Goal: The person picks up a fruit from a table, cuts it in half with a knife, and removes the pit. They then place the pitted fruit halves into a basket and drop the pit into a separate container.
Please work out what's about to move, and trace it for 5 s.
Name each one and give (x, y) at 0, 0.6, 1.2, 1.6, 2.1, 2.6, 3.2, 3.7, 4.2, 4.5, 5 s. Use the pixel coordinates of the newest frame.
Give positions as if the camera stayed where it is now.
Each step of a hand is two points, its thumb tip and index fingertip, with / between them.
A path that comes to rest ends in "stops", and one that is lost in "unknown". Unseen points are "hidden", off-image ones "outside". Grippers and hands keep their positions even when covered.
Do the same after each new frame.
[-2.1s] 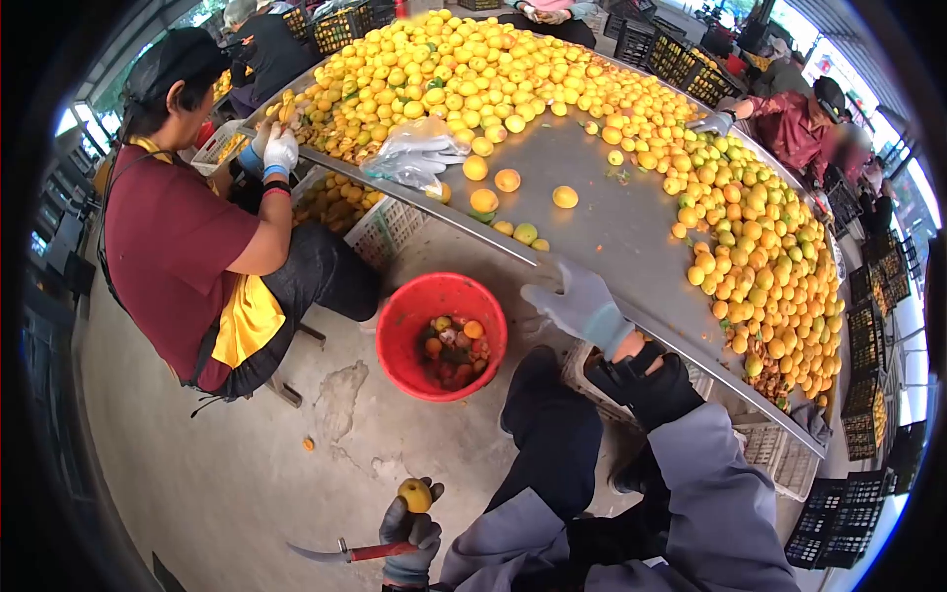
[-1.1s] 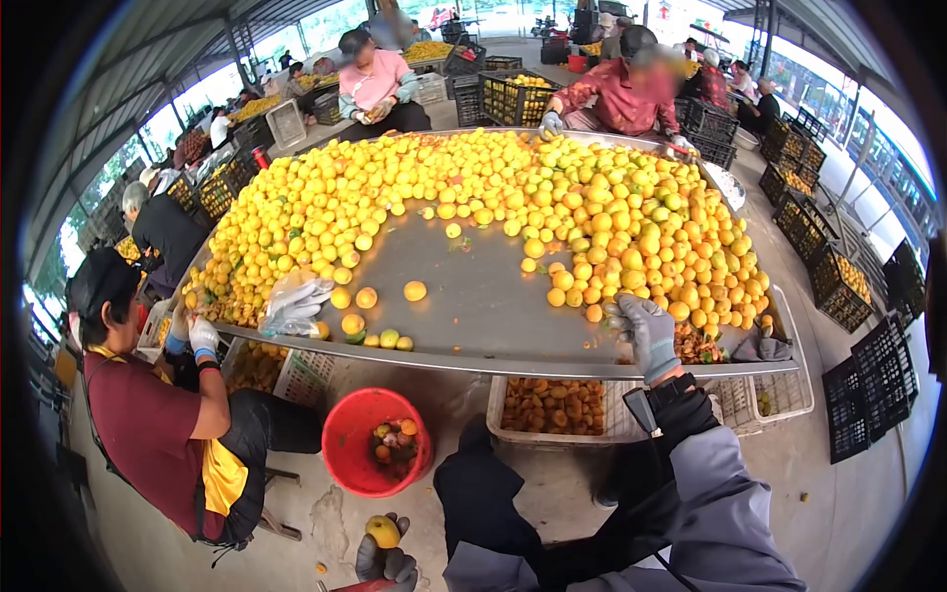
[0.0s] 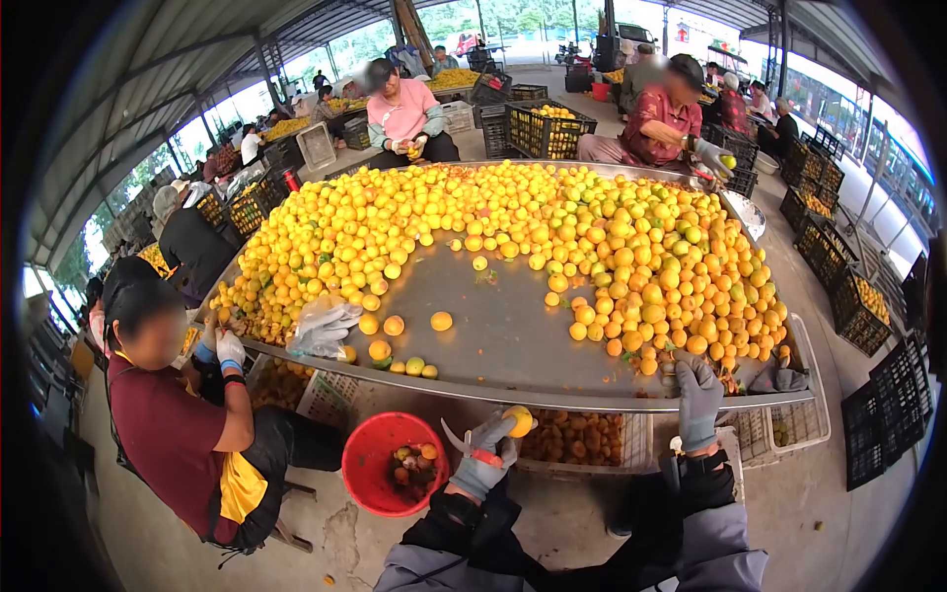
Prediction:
red-handled curved knife: (471, 450) (430, 454) (420, 456) (373, 472) hidden hidden (351, 543) (347, 543) (355, 540) (360, 538) (369, 534)
yellow apricot: (516, 422) (496, 428) (484, 430) (435, 431) (347, 485) (374, 516) (403, 505) (403, 508) (381, 489) (392, 490) (409, 497)
stained white plastic tray: (722, 456) (722, 456) (722, 456) (722, 456) (722, 456) (734, 474) (754, 500) (816, 489) (807, 510) (786, 529) (763, 522)
left hand: (505, 420)/(515, 419) (480, 425)/(498, 418) (469, 427)/(489, 421) (418, 429)/(444, 421) (332, 477)/(347, 466) (347, 509)/(371, 532) (382, 505)/(400, 494) (383, 508)/(401, 496) (360, 487)/(380, 479) (371, 484)/(393, 475) (390, 495)/(409, 483)
right hand: (682, 364)/(677, 355) (756, 518)/(753, 515) (721, 547)/(718, 544) (702, 564)/(700, 560) (678, 560)/(679, 555) (682, 542)/(677, 540) (705, 574)/(706, 572) (767, 582)/(768, 575) (747, 591)/(745, 589) outside (711, 585)/(710, 586)

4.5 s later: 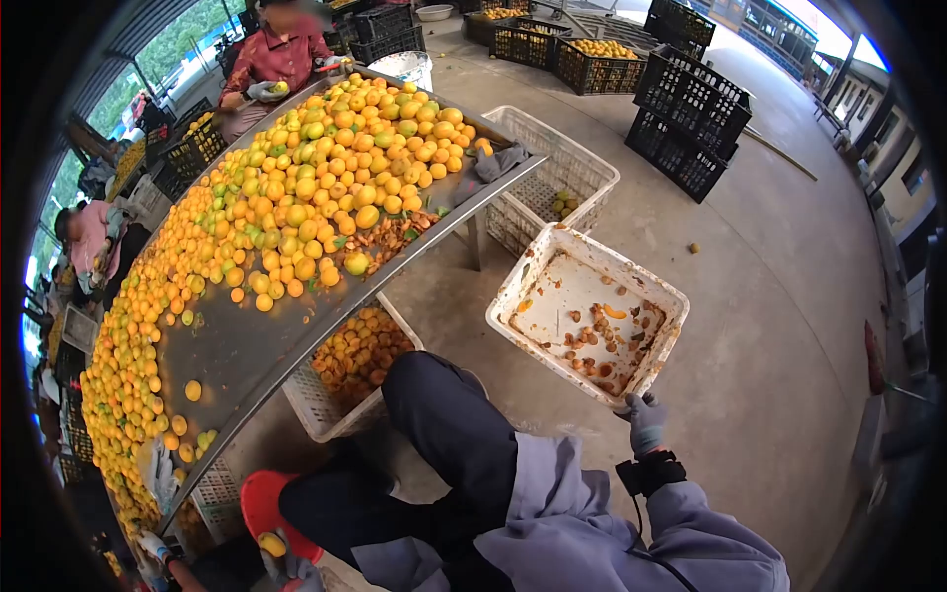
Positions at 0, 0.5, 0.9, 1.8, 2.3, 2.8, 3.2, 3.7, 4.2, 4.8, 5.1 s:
red-handled curved knife: outside (281, 591) (279, 589) (245, 501) stops
yellow apricot: (272, 545) (272, 542) (272, 538) (261, 434) (254, 432) stops
stained white plastic tray: (587, 314) (569, 322) (567, 312) (532, 123) (411, 127) (376, 111) (353, 118) (340, 120) (342, 112) (380, 98) (439, 101)
left hand: (257, 553)/(262, 534) (259, 553)/(263, 533) (259, 548)/(262, 527) (247, 446)/(255, 426) stops
right hand: (628, 394)/(627, 392) (612, 388)/(612, 389) (619, 384)/(620, 383) (662, 205)/(663, 200) (519, 111)/(526, 112) (452, 83)/(460, 66) (423, 103)/(430, 93) (400, 111)/(400, 103) (410, 95)/(411, 84) (485, 71)/(492, 59) (586, 111)/(591, 113)

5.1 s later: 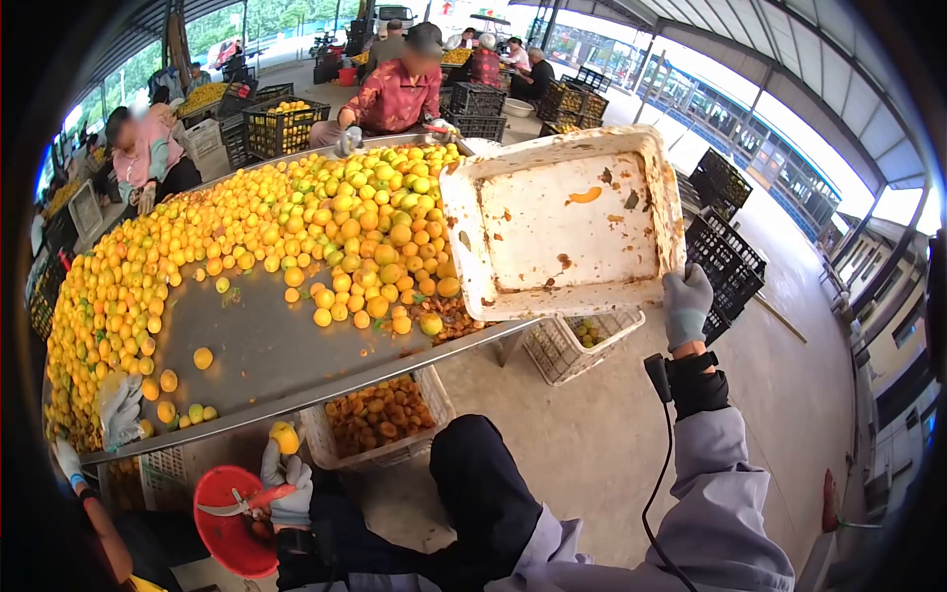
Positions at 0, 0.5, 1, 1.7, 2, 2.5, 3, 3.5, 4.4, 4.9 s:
red-handled curved knife: (249, 503) (242, 502) (240, 513) (249, 513) (252, 514) (252, 517) (251, 520) (254, 517) (253, 507) (325, 377)
yellow apricot: (284, 438) (286, 440) (278, 450) (285, 444) (289, 443) (283, 444) (281, 444) (283, 441) (287, 426) (314, 331)
stained white plastic tray: (562, 223) (593, 449) (542, 421) (508, 408) stops
yellow-green apricot: (431, 323) (431, 323) (431, 323) (431, 323) (431, 323) (426, 322) (427, 323) (428, 303) (416, 327) (415, 327)
left hand: (269, 441)/(282, 429) (267, 445)/(285, 428) (261, 455)/(279, 440) (268, 450)/(287, 435) (269, 447)/(292, 431) (266, 450)/(285, 431) (263, 451)/(283, 429) (265, 446)/(285, 427) (271, 427)/(288, 411) (307, 328)/(316, 331)
right hand: (672, 278)/(674, 280) (633, 504)/(636, 499) (548, 484)/(559, 480) (564, 358)/(558, 355) (456, 317)/(463, 294) (427, 328)/(426, 298) (429, 331)/(422, 304) (433, 308)/(429, 288) (419, 331)/(418, 307) (334, 350)/(326, 315)

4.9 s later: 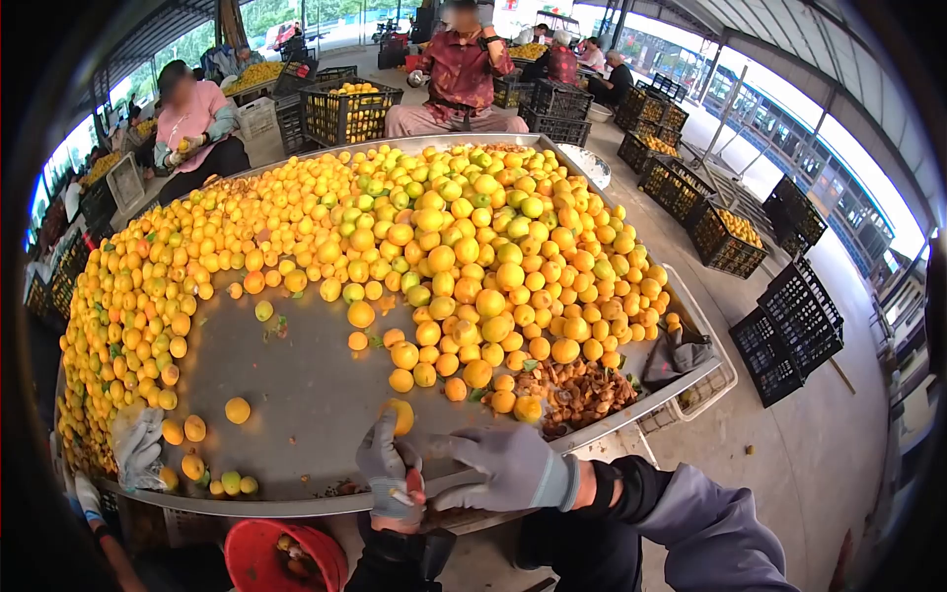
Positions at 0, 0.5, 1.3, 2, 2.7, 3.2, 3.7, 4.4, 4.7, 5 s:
red-handled curved knife: (413, 481) (390, 408) (343, 384) (309, 387) (310, 377) (310, 375) (329, 391) (328, 402) (327, 409) (335, 408)
yellow apricot: (397, 417) (382, 407) (362, 399) (328, 393) (327, 381) (323, 381) (336, 397) (346, 415) (353, 425) (363, 425)
orange-yellow apricot: hidden hidden hidden hidden hidden hidden hidden (436, 273) (641, 404) (632, 480)
left hand: (388, 416)/(398, 413) (376, 412)/(391, 409) (346, 406)/(363, 400) (311, 403)/(328, 390) (313, 390)/(327, 378) (306, 390)/(325, 381) (319, 408)/(338, 402) (325, 425)/(349, 412) (338, 438)/(362, 417) (349, 437)/(366, 417)
right hand: (448, 492)/(434, 438) (402, 414)/(403, 396) (458, 304)/(471, 291) (421, 262)/(435, 231) (401, 322)/(405, 305) (402, 275)/(391, 261) (401, 271)/(399, 260) (434, 264)/(432, 266) (647, 397)/(630, 392) (631, 463)/(632, 470)

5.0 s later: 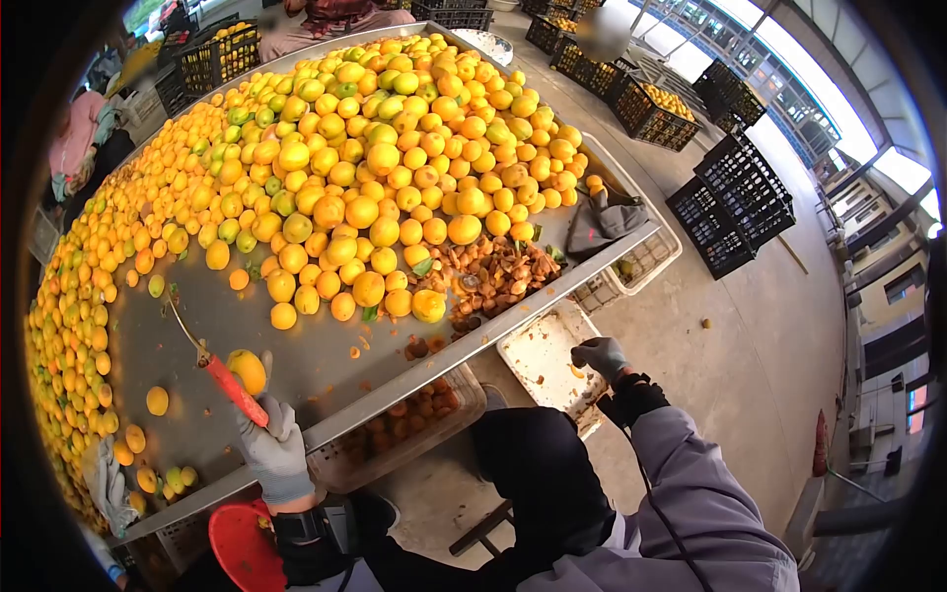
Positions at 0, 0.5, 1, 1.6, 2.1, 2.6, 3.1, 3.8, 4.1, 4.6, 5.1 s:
red-handled curved knife: (212, 364) (217, 350) (184, 345) (175, 347) (175, 332) (186, 326) (215, 332) (224, 330) (220, 331) (234, 331) (208, 325)
yellow apricot: (244, 373) (239, 358) (201, 349) (185, 346) (183, 334) (193, 326) (217, 334) (224, 331) (221, 334) (235, 334) (209, 327)
left hand: (232, 392)/(248, 362) (230, 379)/(241, 356) (189, 369)/(205, 344) (176, 364)/(189, 348) (168, 347)/(187, 330) (177, 347)/(195, 330) (214, 350)/(228, 346) (219, 349)/(230, 338) (222, 353)/(224, 344) (234, 356)/(242, 350) (194, 351)/(208, 333)
right hand: (573, 349)/(577, 358) (586, 240)/(582, 234) (289, 156)/(291, 141) (258, 165)/(259, 144) (246, 179)/(252, 172) (260, 151)/(261, 122) (263, 145)/(248, 111) (264, 144)/(244, 111) (266, 143)/(247, 112) (254, 139)/(252, 115) (249, 148)/(262, 130)

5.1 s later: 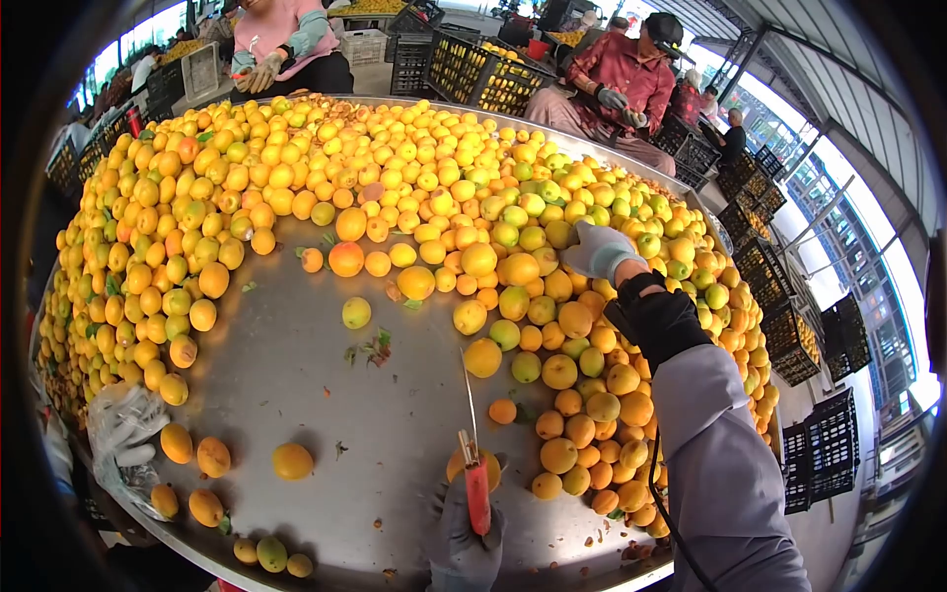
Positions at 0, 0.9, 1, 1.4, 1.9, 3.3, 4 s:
red-handled curved knife: (473, 466) (465, 458) (462, 459) (458, 482) (357, 507) (332, 518) (400, 551)
yellow apricot: (475, 469) (464, 474) (461, 475) (459, 500) (386, 529) (372, 543) (440, 571)
reddish blemished apricot: hidden hidden hidden (549, 243) (426, 278) (418, 241) (643, 383)
left hand: (437, 487)/(460, 469) (457, 493)/(468, 475) (440, 489)/(465, 473) (452, 519)/(464, 495) (357, 540)/(382, 514) (344, 556)/(365, 529) (416, 588)/(436, 565)
right hand: (569, 256)/(581, 241) (575, 280)/(582, 258) (575, 271)/(589, 253) (579, 224)/(545, 234) (467, 259)/(426, 264) (428, 233)/(433, 218) (704, 367)/(626, 360)

